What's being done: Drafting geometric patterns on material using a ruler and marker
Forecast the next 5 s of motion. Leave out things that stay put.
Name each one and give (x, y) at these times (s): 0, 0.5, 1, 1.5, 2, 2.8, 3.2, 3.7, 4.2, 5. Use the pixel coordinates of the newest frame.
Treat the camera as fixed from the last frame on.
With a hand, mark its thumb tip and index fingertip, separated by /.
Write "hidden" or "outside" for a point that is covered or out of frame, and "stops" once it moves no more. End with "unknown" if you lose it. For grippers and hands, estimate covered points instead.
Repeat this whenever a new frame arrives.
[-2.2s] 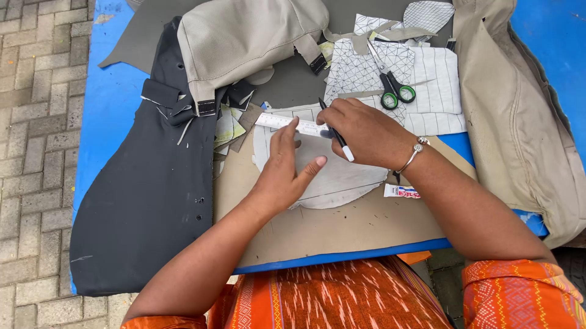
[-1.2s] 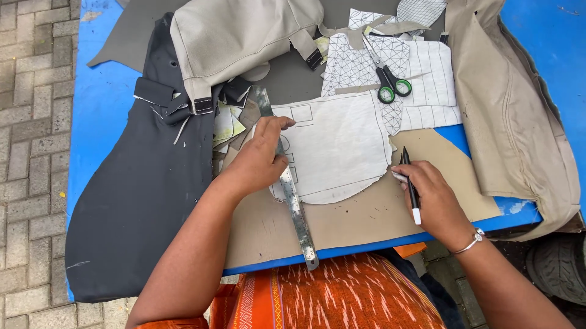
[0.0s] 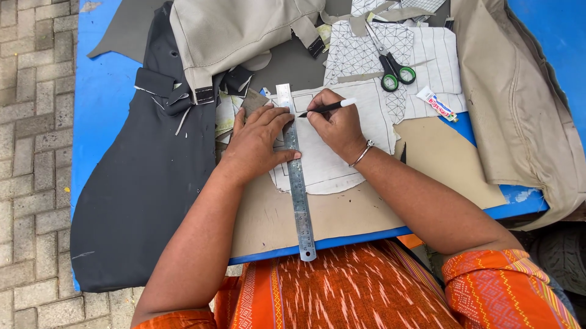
steel ruler: (296, 170) (301, 167) (303, 168) (302, 167) (302, 169) (332, 160) (338, 156) (339, 132) (336, 133) (333, 133)
black marker with white end: (327, 108) (325, 108) (322, 111) (324, 116) (329, 107) (362, 147) (356, 162) (358, 123) (355, 108) (328, 114)
left hand: (299, 156)/(292, 117) (304, 154)/(294, 116) (304, 153)/(296, 116) (304, 153)/(295, 116) (303, 144)/(295, 117) (295, 148)/(293, 107) (328, 200)/(312, 166) (349, 184)/(320, 147) (346, 180)/(316, 144) (347, 180)/(316, 142)
right hand: (310, 111)/(310, 110) (308, 112)/(308, 111) (306, 113)/(306, 112) (306, 120)/(307, 120) (311, 109)/(308, 107) (368, 158)/(353, 128) (354, 179)/(344, 148) (363, 138)/(344, 114) (339, 109)/(330, 97) (312, 122)/(308, 118)

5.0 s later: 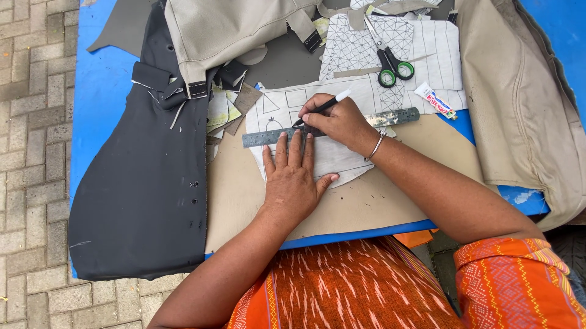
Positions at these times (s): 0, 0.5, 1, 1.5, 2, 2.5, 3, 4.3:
steel ruler: (326, 129) (319, 131) (328, 129) (335, 134) (337, 132) (296, 120) (301, 126) (306, 125)
black marker with white end: (321, 109) (323, 113) (339, 106) (350, 100) (353, 129) (358, 92) (341, 101) (333, 106)
left hand: (339, 176)/(309, 138) (339, 176)/(309, 137) (338, 176)/(310, 138) (337, 183)/(314, 149) (302, 147)/(304, 125) (302, 151)/(291, 143) (308, 146)/(302, 109) (312, 145)/(307, 109)
right hand: (305, 117)/(301, 113) (307, 119)/(304, 117) (324, 114)/(322, 114) (333, 92)/(323, 84) (352, 138)/(339, 116) (337, 82)/(325, 70) (322, 105)/(320, 101) (316, 110)/(316, 106)

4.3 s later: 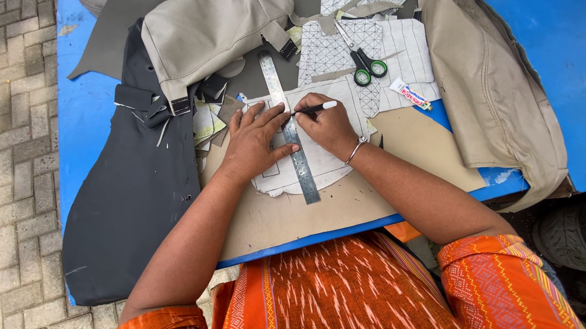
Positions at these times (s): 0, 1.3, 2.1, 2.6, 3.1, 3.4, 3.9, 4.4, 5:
steel ruler: (289, 129) (283, 120) (290, 140) (284, 146) (281, 151) (283, 151) (282, 152) (286, 164) (279, 164)
black marker with white end: (314, 109) (296, 139) (301, 135) (315, 104) (318, 105) (315, 111) (312, 115) (311, 114) (317, 104)
left hand: (297, 148)/(289, 114) (267, 131)/(257, 104) (271, 138)/(264, 113) (281, 148)/(267, 112) (281, 157)/(272, 119) (282, 158)/(277, 120) (282, 161)/(277, 124) (289, 172)/(275, 133) (288, 159)/(273, 117)
right hand: (298, 113)/(298, 110) (285, 152)/(283, 120) (297, 151)/(285, 119) (301, 96)/(289, 95) (298, 106)/(295, 99) (296, 121)/(296, 119) (294, 125)/(293, 124) (293, 124)/(292, 123) (296, 118)/(294, 115)

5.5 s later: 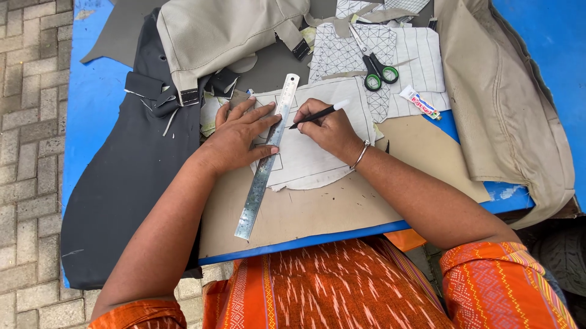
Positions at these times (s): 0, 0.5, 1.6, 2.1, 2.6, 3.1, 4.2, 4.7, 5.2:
steel ruler: (268, 155) (269, 157) (269, 156) (269, 156) (269, 156) (269, 156) (272, 162) (303, 161) (297, 156)
black marker with white end: (319, 114) (313, 124) (310, 125) (312, 119) (310, 127) (310, 125) (287, 258) (405, 201) (386, 119)
right hand: (299, 123)/(297, 120) (294, 132)/(291, 130) (291, 133)/(289, 130) (295, 126)/(294, 125) (291, 136)/(288, 133) (292, 132)/(289, 129) (278, 258)/(272, 251) (376, 199)/(374, 201) (357, 118)/(342, 113)

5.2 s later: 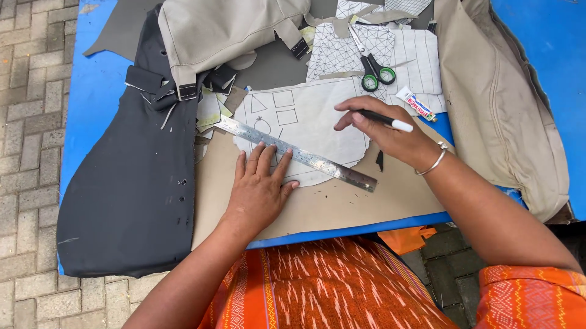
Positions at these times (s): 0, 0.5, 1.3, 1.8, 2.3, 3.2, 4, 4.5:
steel ruler: (293, 153) (291, 151) (291, 153) (291, 152) (293, 153) (300, 142) stops
black marker with white end: (380, 118) (306, 119) (303, 125) (306, 130) (314, 133) (317, 113) (310, 120) (320, 124)
left hand: (297, 182)/(289, 153) (299, 182)/(291, 150) (300, 182)/(291, 151) (299, 179)/(291, 150) (298, 179)/(291, 152) (307, 170)/(297, 143) stops
right hand: (351, 116)/(338, 111) (286, 128)/(282, 127) (284, 134)/(281, 132) (290, 136)/(286, 136) (300, 140)/(298, 140) (301, 120)/(297, 115) (295, 127)/(291, 122) (305, 130)/(303, 127)

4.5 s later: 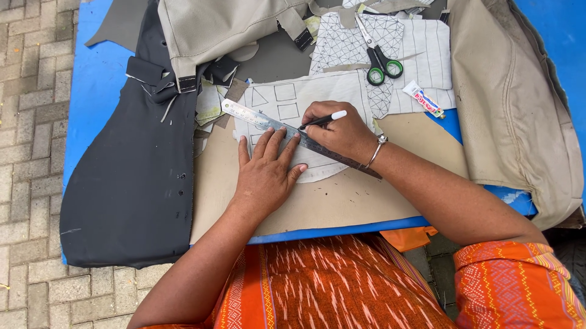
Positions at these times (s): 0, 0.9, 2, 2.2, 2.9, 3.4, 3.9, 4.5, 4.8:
steel ruler: (300, 138) (302, 148) (288, 131) (288, 123) (291, 122) (291, 123) (296, 128) stops
black marker with white end: (322, 120) (327, 152) (334, 118) (339, 122) (337, 118) (340, 114) (332, 126) (328, 129) (328, 129)
left hand: (305, 166)/(297, 137) (315, 201)/(306, 171) (288, 144)/(287, 139) (289, 151)/(294, 126) (291, 140)/(298, 120) (291, 146)/(298, 123) (294, 155)/(301, 130) stops
right hand: (306, 125)/(304, 122) (330, 163)/(316, 144) (322, 108)/(311, 106) (316, 122)/(314, 117) (315, 120)/(312, 117) (319, 121)/(317, 117) (311, 131)/(309, 129) (308, 135)/(306, 134) (308, 134)/(306, 133)

